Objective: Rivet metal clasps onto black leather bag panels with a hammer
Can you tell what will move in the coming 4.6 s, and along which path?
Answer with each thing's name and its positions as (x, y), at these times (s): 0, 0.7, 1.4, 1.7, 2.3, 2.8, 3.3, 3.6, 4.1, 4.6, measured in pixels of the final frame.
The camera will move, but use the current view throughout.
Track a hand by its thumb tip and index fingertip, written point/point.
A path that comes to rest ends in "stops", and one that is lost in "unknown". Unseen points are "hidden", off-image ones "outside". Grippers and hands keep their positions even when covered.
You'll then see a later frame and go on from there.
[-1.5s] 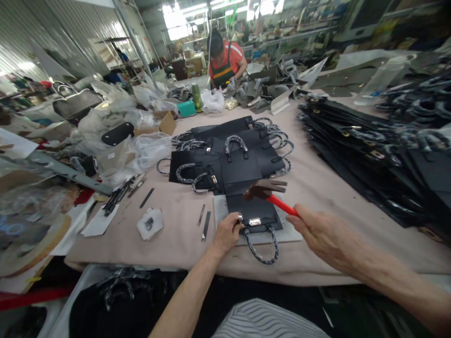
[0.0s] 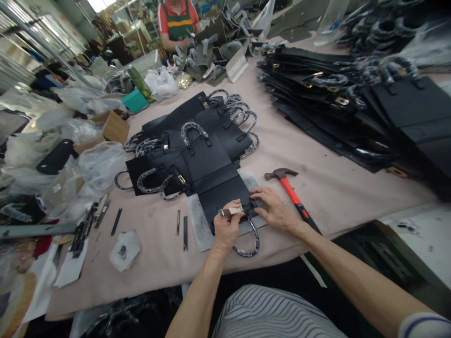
red-handled claw hammer: (296, 201) (296, 201) (296, 201) (296, 201) (296, 201) (296, 201) (296, 204) (304, 189) (391, 174) (294, 190)
T-shaped steel pronged punch: (230, 212) (231, 211) (236, 208) (237, 207) (239, 212) (242, 206) (248, 202) (249, 202) (246, 201) (249, 204)
left hand: (240, 211)/(240, 208) (241, 210)/(240, 207) (244, 209)/(245, 204) (245, 207)/(246, 204) (246, 210)/(247, 206) (245, 208)/(249, 205) (248, 209)/(251, 208) stops
right hand: (256, 208)/(250, 199) (263, 214)/(250, 214) (262, 213)/(250, 214) (262, 214)/(249, 213) (263, 201)/(256, 200) (253, 187)/(250, 186) (292, 209)/(297, 211) (303, 195)/(303, 207) (340, 206)/(334, 213) (294, 193)/(300, 203)

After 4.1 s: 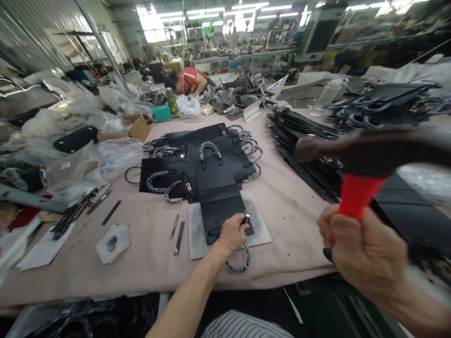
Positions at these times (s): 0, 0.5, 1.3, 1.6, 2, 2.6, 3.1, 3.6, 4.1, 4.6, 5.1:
red-handled claw hammer: (352, 208) (286, 219) (288, 226) stops
T-shaped steel pronged punch: (246, 218) (248, 221) (169, 202) (156, 220) (156, 224) stops
flat dark notched punch: (179, 238) (179, 238) (179, 238) (179, 238) (179, 238) (179, 238) (179, 238) (179, 238) (182, 231) (185, 230) (215, 225)
left hand: (245, 227)/(248, 226) (246, 228)/(248, 228) (180, 209)/(178, 215) (160, 229)/(157, 231) (213, 236)/(215, 230) (214, 239)/(217, 239) (212, 243)/(217, 244) (174, 234)/(177, 231) (180, 242)/(178, 242) (190, 231)/(185, 234) (221, 227)/(219, 223)
right hand: (321, 219)/(317, 229) (286, 220)/(290, 231) (249, 232)/(241, 220) (248, 232)/(241, 220) (248, 229)/(241, 225) (247, 232)/(243, 235) (252, 233)/(242, 237) (249, 233)/(240, 224) stops

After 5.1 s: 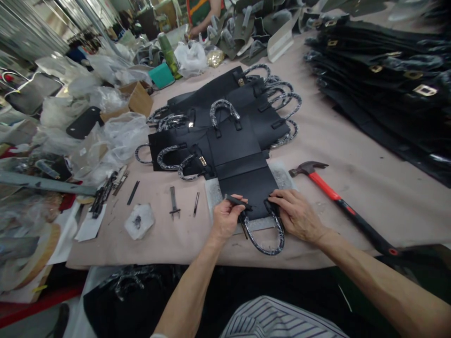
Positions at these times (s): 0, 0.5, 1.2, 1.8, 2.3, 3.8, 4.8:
red-handled claw hammer: (337, 199) (337, 199) (337, 199) (337, 199) (335, 201) (339, 199) (351, 190)
flat dark notched punch: (236, 202) (236, 203) (244, 206) (247, 205) (248, 205) (249, 206) (241, 201)
left hand: (244, 205)/(241, 199) (241, 205)/(240, 200) (245, 208)/(249, 205) (248, 208)/(252, 205) (251, 209)/(254, 206) (251, 209)/(254, 204) (248, 203)/(247, 201)
right hand: (280, 207)/(267, 201) (280, 207)/(268, 201) (281, 207)/(268, 200) (284, 205)/(273, 199) (339, 210)/(344, 208) (322, 197)/(329, 209) (268, 211)/(264, 198)

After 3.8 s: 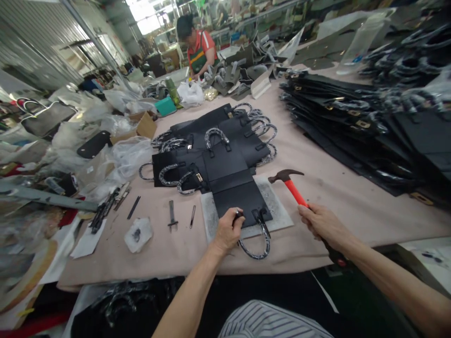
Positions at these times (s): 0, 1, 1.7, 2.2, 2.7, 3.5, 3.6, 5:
red-handled claw hammer: (303, 205) (302, 195) (302, 195) (302, 195) (302, 195) (307, 203) (289, 221) (304, 208)
right hand: (297, 206)/(304, 216) (256, 220)/(251, 208) (256, 220)/(253, 212) (257, 220)/(253, 213) (285, 213)/(285, 200) (301, 218)/(312, 226) (296, 229)/(311, 234) (257, 216)/(252, 204)

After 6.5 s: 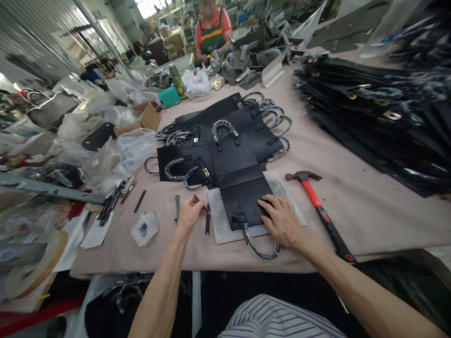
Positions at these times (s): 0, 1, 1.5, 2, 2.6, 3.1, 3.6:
red-handled claw hammer: (319, 207) (319, 207) (319, 207) (319, 206) (363, 200) (305, 223) (320, 206)
thin round metal punch: (200, 204) (246, 206) (250, 209) (253, 209) stops
left hand: (206, 203)/(205, 204) (247, 208)/(249, 207) (249, 210)/(254, 210) (253, 213)/(257, 212) (253, 213)/(256, 210) (253, 214)/(257, 213) (257, 214)/(259, 210)
right hand: (264, 216)/(258, 202) (264, 216)/(259, 202) (271, 214)/(267, 202) (313, 214)/(315, 213) (330, 223)/(336, 233) (310, 235)/(324, 241) (309, 211)/(314, 213)

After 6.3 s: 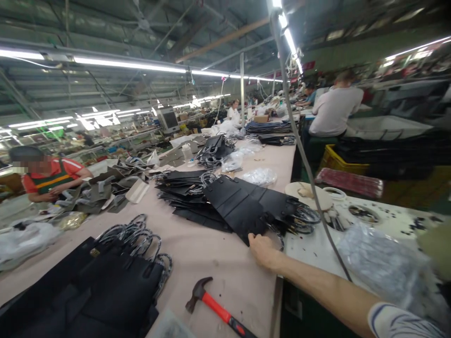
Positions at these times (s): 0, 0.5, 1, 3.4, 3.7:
black leather bag panel with handles: (243, 204) (242, 199) (227, 229) stops
black leather bag panel with handles: (106, 305) (106, 305) (106, 305) outside outside
right hand: (254, 249)/(250, 235) (275, 216)/(271, 214) (249, 248)/(249, 240) outside outside

